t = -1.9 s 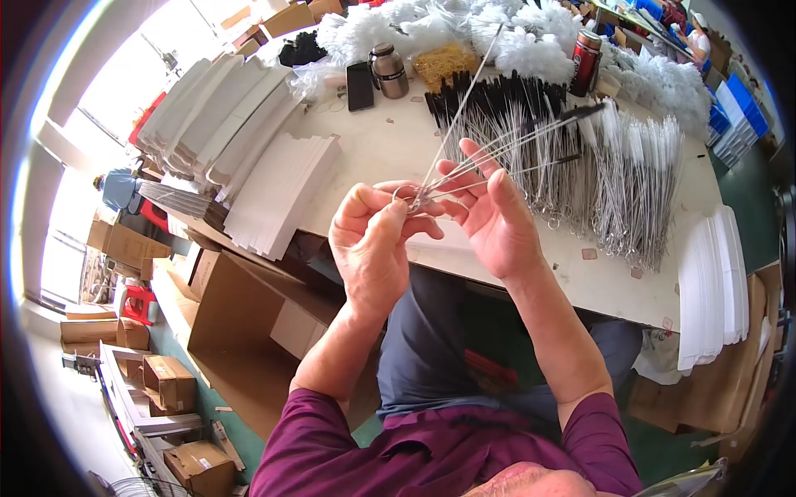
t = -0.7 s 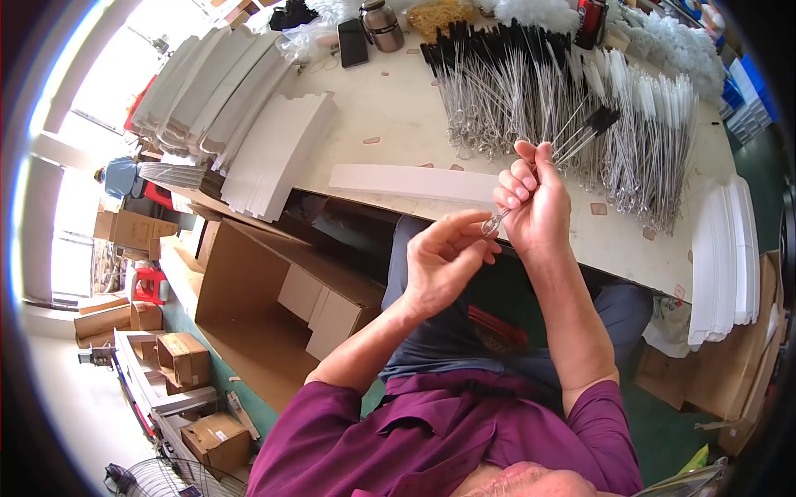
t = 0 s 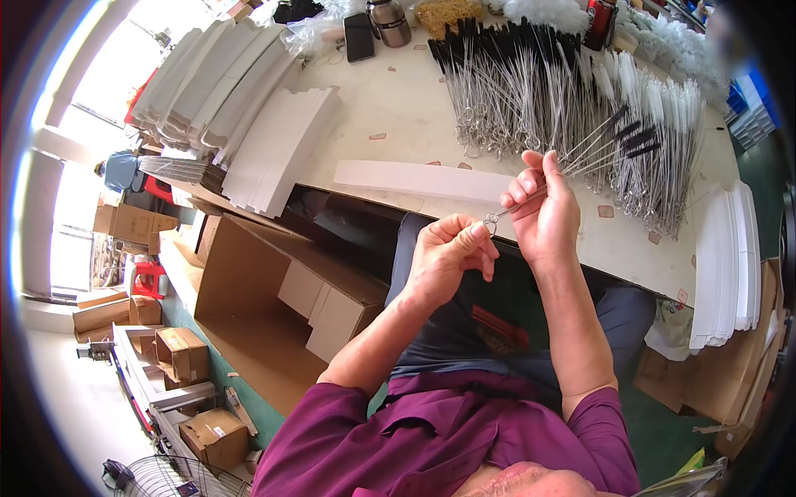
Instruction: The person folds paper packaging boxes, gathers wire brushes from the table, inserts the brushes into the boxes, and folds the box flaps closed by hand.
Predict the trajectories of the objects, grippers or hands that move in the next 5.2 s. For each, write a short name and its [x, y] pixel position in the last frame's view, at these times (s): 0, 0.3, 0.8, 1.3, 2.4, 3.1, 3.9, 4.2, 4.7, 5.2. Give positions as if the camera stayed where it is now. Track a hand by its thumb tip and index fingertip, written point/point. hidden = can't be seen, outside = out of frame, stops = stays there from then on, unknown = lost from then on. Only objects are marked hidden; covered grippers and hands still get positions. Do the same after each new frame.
black-bristled wire brush set: [566, 176] [544, 188] [530, 229] [544, 219] [540, 244] [532, 245] [548, 245] [589, 245] [655, 302] [673, 281]
left hand: [478, 226]/[486, 236] [470, 222]/[478, 229] [441, 199]/[452, 216] [472, 226]/[478, 243] [484, 229]/[486, 243] [483, 233]/[480, 238] [480, 226]/[475, 243] [480, 248]/[476, 260] [526, 327]/[514, 334] [549, 338]/[559, 329]
right hand: [556, 155]/[524, 156] [554, 171]/[525, 165] [525, 224]/[513, 201] [548, 217]/[524, 208] [519, 274]/[529, 262] [536, 266]/[541, 265] [525, 260]/[528, 251] [560, 249]/[566, 241] [613, 281]/[582, 269] [659, 264]/[637, 251]

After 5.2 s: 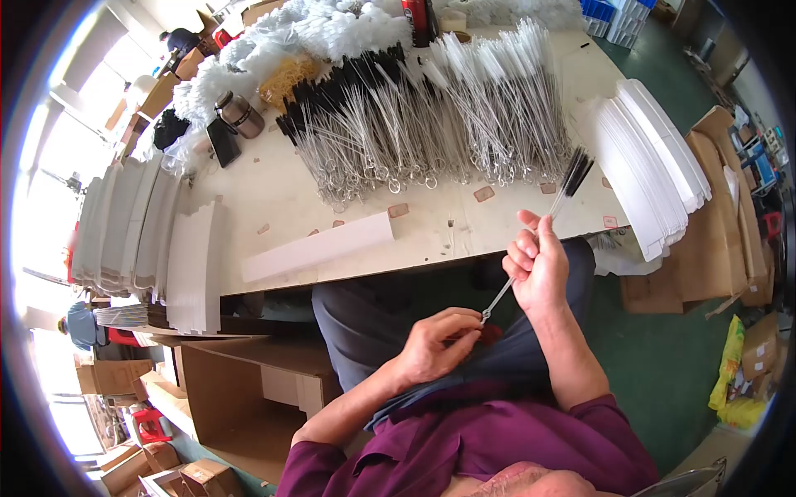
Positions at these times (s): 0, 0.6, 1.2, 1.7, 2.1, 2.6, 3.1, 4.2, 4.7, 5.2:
black-bristled wire brush set: [537, 236] [572, 192] [563, 148] [539, 142] [495, 133] [503, 125] [455, 109] [448, 268] [699, 212] [682, 231]
white-bristled wire brush set: hidden hidden [481, 114] [469, 128] [462, 135] [445, 170] [447, 228] [498, 282] [655, 273] [632, 300]
left hand: [474, 338]/[478, 325] [494, 171]/[493, 154] [499, 176]/[497, 172] [482, 202]/[480, 199] [488, 227]/[487, 223] [385, 221]/[388, 228] [344, 164]/[353, 185] [213, 198]/[237, 161] unknown
right hand: [552, 215]/[521, 215] [558, 196]/[540, 197] [535, 141]/[518, 153] [511, 141]/[499, 160] [484, 151]/[482, 170] [498, 140]/[495, 156] [484, 163]/[476, 186] [485, 266]/[479, 286] [764, 205]/[724, 161] [765, 293]/[721, 246]

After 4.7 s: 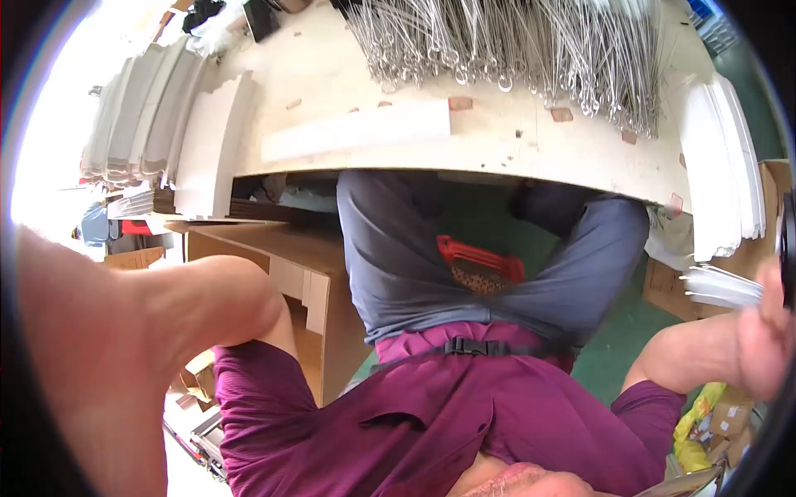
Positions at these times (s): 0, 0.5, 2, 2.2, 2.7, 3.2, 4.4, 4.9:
black-bristled wire brush set: hidden [779, 264] hidden hidden hidden hidden [487, 204] [488, 201]
white-bristled wire brush set: [734, 288] [734, 315] [701, 280] [696, 287] [665, 257] [668, 276] [520, 228] [512, 221]

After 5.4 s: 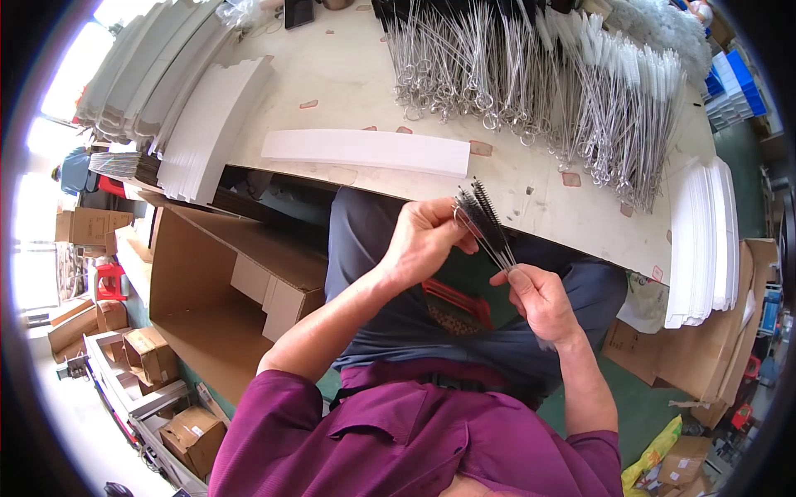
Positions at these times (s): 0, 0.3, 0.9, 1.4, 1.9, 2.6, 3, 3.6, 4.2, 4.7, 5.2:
black-bristled wire brush set: [507, 257] [534, 258] [535, 258] [491, 274] [489, 268] [519, 258] [526, 266] [507, 263] hidden hidden hidden
white-bristled wire brush set: [507, 273] [529, 270] [532, 268] [494, 284] [492, 277] [527, 273] [548, 271] [503, 262] hidden hidden hidden
long white paper box: [367, 150] [367, 150] [315, 109] [332, 128] [338, 141] [392, 189] [382, 249] [402, 268] [391, 287] [408, 293] [400, 295]
left hand: [465, 220]/[476, 219] [404, 192]/[394, 154] [320, 170]/[316, 153] [334, 100]/[360, 90] [345, 123]/[371, 112] [425, 225]/[439, 213] [450, 272]/[464, 226] [454, 279]/[459, 233] [452, 289]/[460, 242] [464, 299]/[473, 242] [459, 299]/[471, 259]
right hand: [510, 272]/[496, 288] [536, 271]/[519, 289] [544, 266]/[518, 284] [506, 288]/[493, 302] [504, 280]/[500, 287] [479, 266]/[494, 239] [472, 282]/[487, 236] [518, 240]/[514, 246] [481, 256]/[489, 218] [486, 284]/[475, 264] [480, 277]/[482, 263]

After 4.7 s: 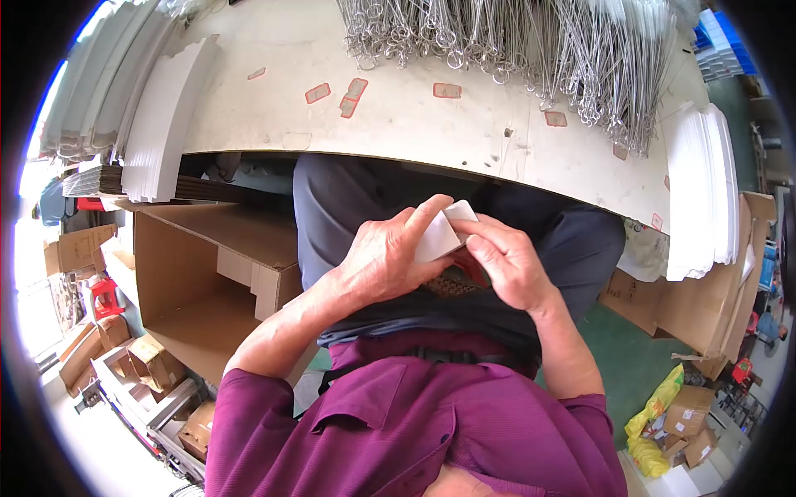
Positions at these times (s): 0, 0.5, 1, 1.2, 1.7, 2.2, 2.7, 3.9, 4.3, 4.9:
long white paper box: [386, 257] [378, 261] [373, 265] [374, 265] [375, 262] [365, 264] [213, 127] hidden hidden hidden
left hand: [445, 260]/[447, 195] [440, 260]/[447, 215] [441, 258]/[434, 212] [442, 261]/[437, 214] [437, 254]/[432, 207] [434, 250]/[428, 210] [219, 143]/[210, 139] [355, 139]/[359, 103] [370, 145]/[374, 112] [383, 150]/[389, 116]
right hand: [466, 242]/[452, 220] [459, 234]/[461, 218] [453, 227]/[455, 233] [457, 226]/[459, 236] [447, 235]/[449, 217] [436, 241]/[441, 205] [484, 156]/[482, 147] [678, 244]/[699, 231] [675, 242]/[700, 235] [698, 251]/[720, 259]

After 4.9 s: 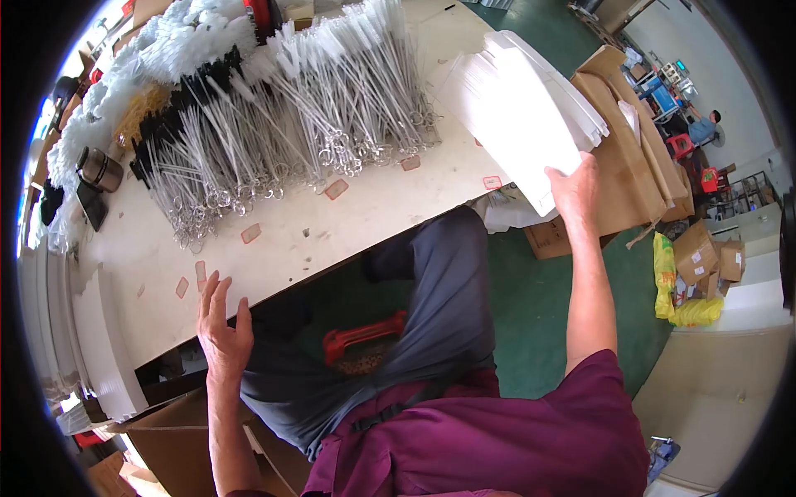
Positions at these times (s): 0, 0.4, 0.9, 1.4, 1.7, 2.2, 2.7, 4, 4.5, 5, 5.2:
long white paper box: [516, 124] [300, 262] [264, 295] [263, 298] [261, 299] [266, 304] [280, 293] [280, 271] [285, 282] [280, 313] [284, 327]
left hand: [238, 304]/[225, 280] [328, 306]/[306, 250] [301, 294]/[286, 252] [297, 297]/[286, 255] [299, 301]/[290, 258] [303, 309]/[294, 266] [296, 307]/[278, 266] [261, 315]/[219, 270] [319, 294]/[294, 250] [301, 329]/[275, 294] [309, 338]/[280, 303]
right hand: [547, 168]/[575, 153] [400, 263]/[386, 211] [351, 268]/[344, 225] [339, 270]/[342, 250] [343, 260]/[341, 263] [345, 282]/[342, 235] [340, 284]/[319, 243] [352, 262]/[334, 214] [364, 257]/[341, 234] [327, 286]/[319, 255] [318, 304]/[310, 277]

